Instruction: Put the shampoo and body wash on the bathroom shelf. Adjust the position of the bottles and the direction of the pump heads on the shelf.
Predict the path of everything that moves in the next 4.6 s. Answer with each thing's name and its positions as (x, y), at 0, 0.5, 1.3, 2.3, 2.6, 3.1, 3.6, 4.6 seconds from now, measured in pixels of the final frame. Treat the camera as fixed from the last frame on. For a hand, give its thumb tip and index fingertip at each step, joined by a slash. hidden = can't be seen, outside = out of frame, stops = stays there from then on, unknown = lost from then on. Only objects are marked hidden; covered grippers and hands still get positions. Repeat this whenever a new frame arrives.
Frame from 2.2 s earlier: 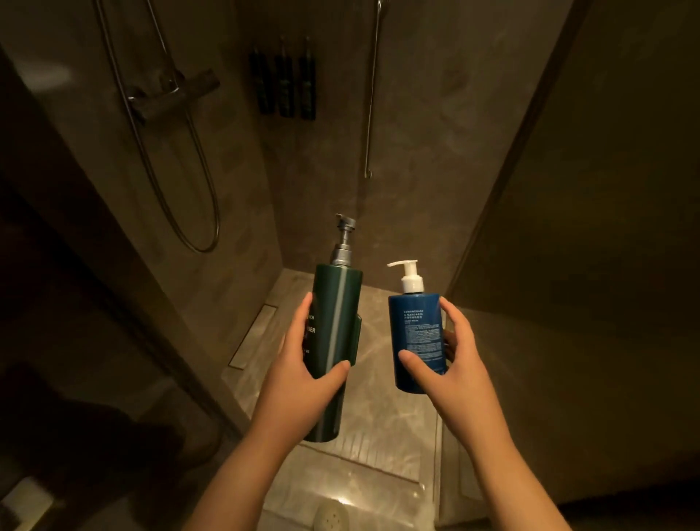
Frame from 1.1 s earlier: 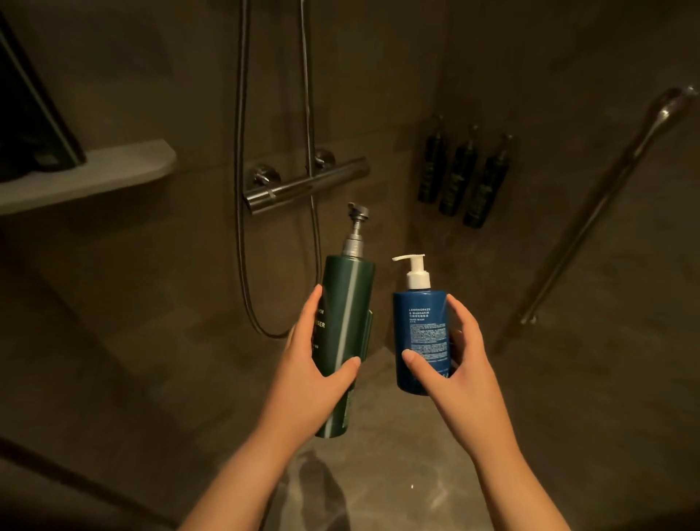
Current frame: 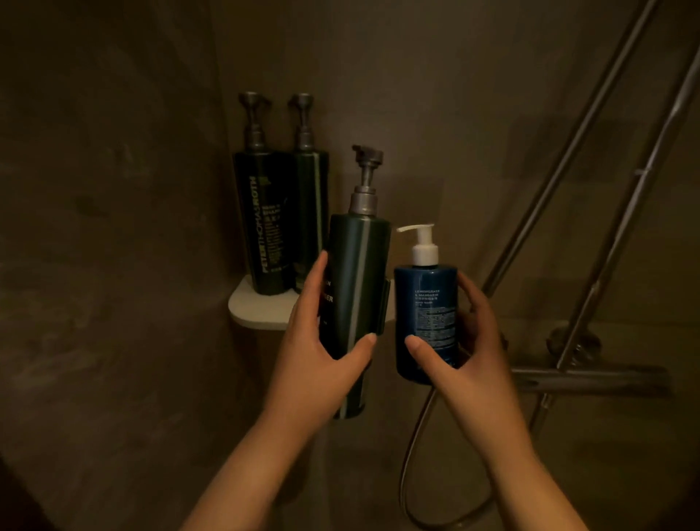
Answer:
dark green body cleanser pump bottle: (357, 293) (351, 235) (358, 222) (357, 213) (356, 212) (361, 212) (346, 213) (346, 213)
blue bottle with white pump: (427, 317) (409, 263) (409, 260) (400, 255) stops
left hand: (377, 336)/(328, 251) (371, 273)/(321, 202) (384, 260)/(332, 212) (379, 292)/(378, 249) (384, 286)/(374, 244) (362, 280)/(350, 242) (293, 253)/(249, 208) (280, 261)/(223, 227)
right hand: (408, 342)/(463, 276) (388, 289)/(433, 228) (392, 288)/(432, 232) (403, 289)/(413, 260) (402, 286)/(410, 262) (404, 269)/(407, 251) (327, 178)/(318, 152) (252, 98)/(226, 90)

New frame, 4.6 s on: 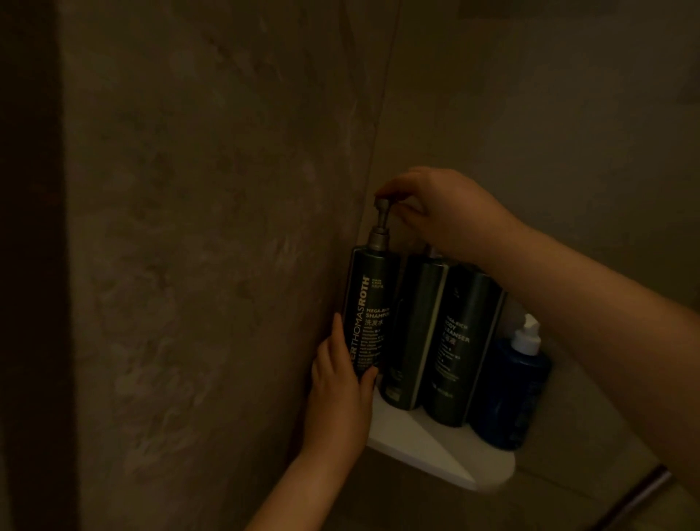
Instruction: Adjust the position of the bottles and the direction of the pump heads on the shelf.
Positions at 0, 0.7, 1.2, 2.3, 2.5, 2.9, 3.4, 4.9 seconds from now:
left hand: (378, 360)/(336, 314) (377, 363)/(332, 320) (376, 364)/(329, 320) (378, 366)/(331, 322) (378, 366)/(331, 321) (379, 366)/(332, 318) (386, 372)/(341, 321) (400, 385)/(377, 331)
right hand: (398, 205)/(376, 193) (386, 202)/(376, 197) (380, 195)/(374, 191) (405, 206)/(380, 195) (401, 206)/(380, 195) (394, 207)/(376, 194) (391, 208)/(374, 195) (402, 202)/(381, 198)

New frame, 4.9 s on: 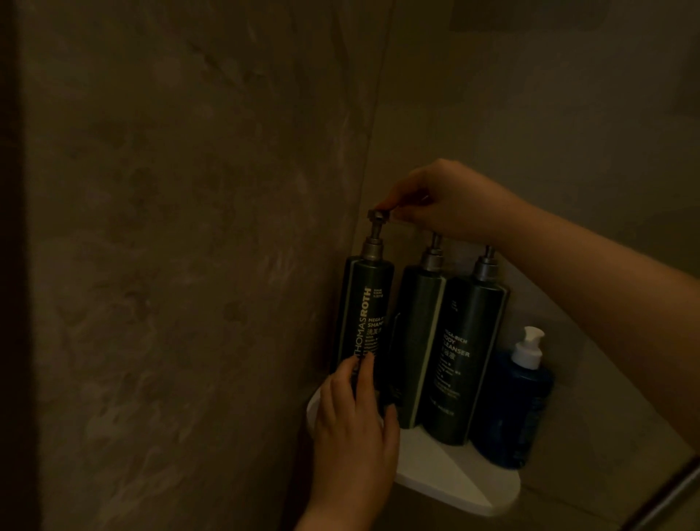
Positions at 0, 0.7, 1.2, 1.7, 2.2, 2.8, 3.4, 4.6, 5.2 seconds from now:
dark green shampoo pump bottle: (362, 322) (357, 312) stops
dark green conditioner pump bottle: (416, 332) (416, 332) (416, 332) (412, 332) (407, 335) (406, 342) (403, 340) stops
left hand: (398, 402)/(373, 346) (388, 392)/(363, 343) (387, 394)/(361, 347) (398, 400)/(372, 347) (432, 420)/(374, 346) (419, 420)/(375, 348) (409, 418)/(369, 345) (405, 414)/(366, 341) (403, 413)/(364, 340)
right hand: (396, 213)/(374, 209) (387, 211)/(368, 209) (435, 205)/(419, 207) (435, 228)/(419, 222) (424, 223)/(409, 218) (428, 215)/(415, 215) (420, 218)/(416, 217) (422, 210)/(410, 206) (435, 224)/(410, 212)

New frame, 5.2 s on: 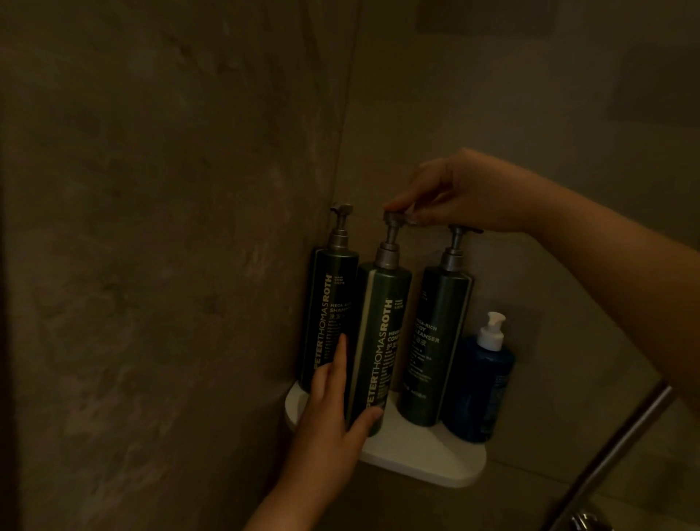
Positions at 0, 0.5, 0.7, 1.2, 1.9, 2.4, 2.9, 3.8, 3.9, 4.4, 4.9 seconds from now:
dark green body cleanser pump bottle: (435, 328) (435, 328) (435, 328) (435, 328) (435, 328) (435, 328) (435, 328) (437, 331) (437, 332) (439, 333) (432, 343)
dark green conditioner pump bottle: (376, 333) (377, 334) (376, 334) (373, 335) (379, 332) (382, 321) (376, 317) stops
left hand: (381, 402)/(342, 333) (382, 403)/(342, 333) (380, 403)/(342, 333) (377, 403)/(345, 333) (386, 421)/(381, 356) (384, 401)/(388, 338) (372, 398)/(379, 332) (425, 399)/(414, 347) (428, 400)/(414, 345) (434, 402)/(409, 343) (461, 435)/(404, 352)
right hand: (407, 220)/(384, 209) (403, 223)/(384, 210) (403, 221)/(384, 208) (397, 223)/(383, 210) (414, 220)/(391, 214) (416, 215)/(395, 213) (409, 218)/(387, 213) (466, 219)/(443, 219) (475, 223)/(443, 223) (466, 230)/(440, 224) (450, 235)/(430, 221)

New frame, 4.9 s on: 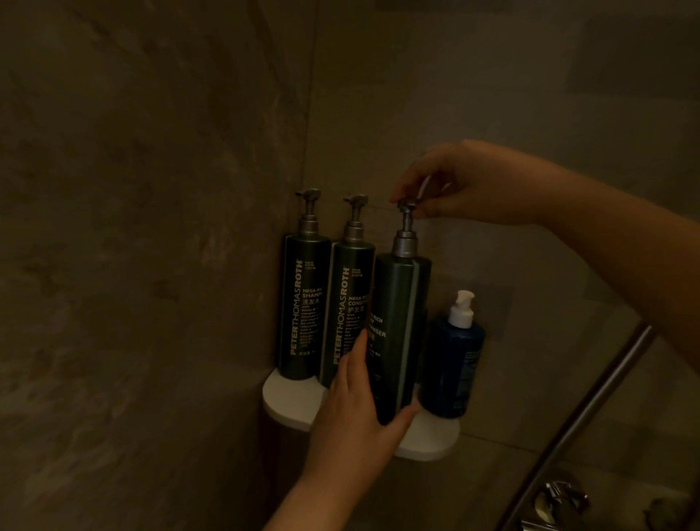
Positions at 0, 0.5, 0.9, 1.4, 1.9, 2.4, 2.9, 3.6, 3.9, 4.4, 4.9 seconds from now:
dark green body cleanser pump bottle: (398, 322) (392, 323) (384, 323) (382, 323) (382, 321) (381, 319) (385, 319) (385, 321) (382, 320) (392, 314) (392, 308)
left hand: (428, 410)/(369, 331) (409, 402)/(359, 330) (409, 397)/(349, 325) (391, 392)/(354, 329) (403, 393)/(354, 330) (398, 390)/(359, 338) (404, 385)/(351, 335) (392, 397)/(351, 339) (380, 418)/(363, 350) (390, 402)/(378, 343) (384, 386)/(376, 330)
right hand: (411, 214)/(390, 201) (408, 217)/(386, 204) (406, 216)/(378, 198) (408, 216)/(380, 197) (408, 214)/(379, 198) (412, 208)/(385, 192) (411, 207)/(389, 196) (409, 221)/(393, 181) (422, 255)/(417, 237) (415, 289)/(417, 261) (407, 291)/(418, 260)

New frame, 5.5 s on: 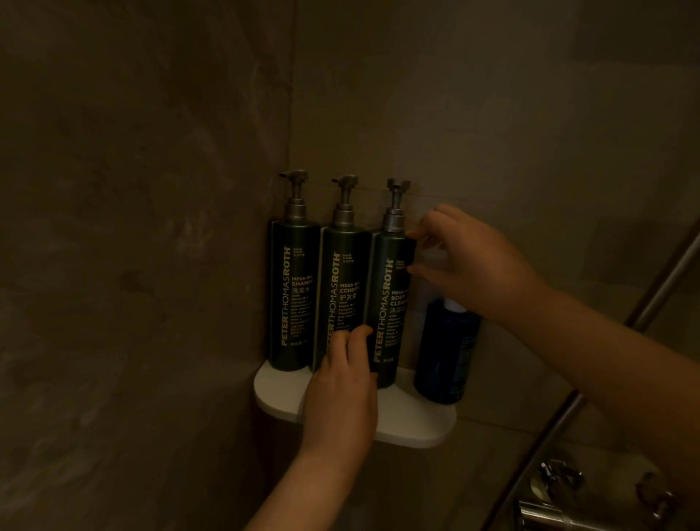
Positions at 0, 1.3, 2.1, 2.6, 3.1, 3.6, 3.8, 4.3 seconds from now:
blue bottle with white pump: (447, 347) (437, 371) (427, 369) (421, 370) (415, 369) (416, 369) (421, 367) (431, 352)
left hand: (375, 376)/(369, 328) (442, 402)/(407, 339) (454, 400)/(403, 335) (431, 406)/(398, 339) (437, 410)/(387, 339) (409, 428)/(396, 373) (414, 428)/(405, 373) (434, 430)/(423, 365)
right hand: (408, 267)/(411, 240) (453, 303)/(437, 300) (437, 305)/(416, 289) (432, 304)/(411, 287) (434, 309)/(410, 259) (412, 415)/(447, 346) (414, 413)/(451, 349) (425, 390)/(457, 336)

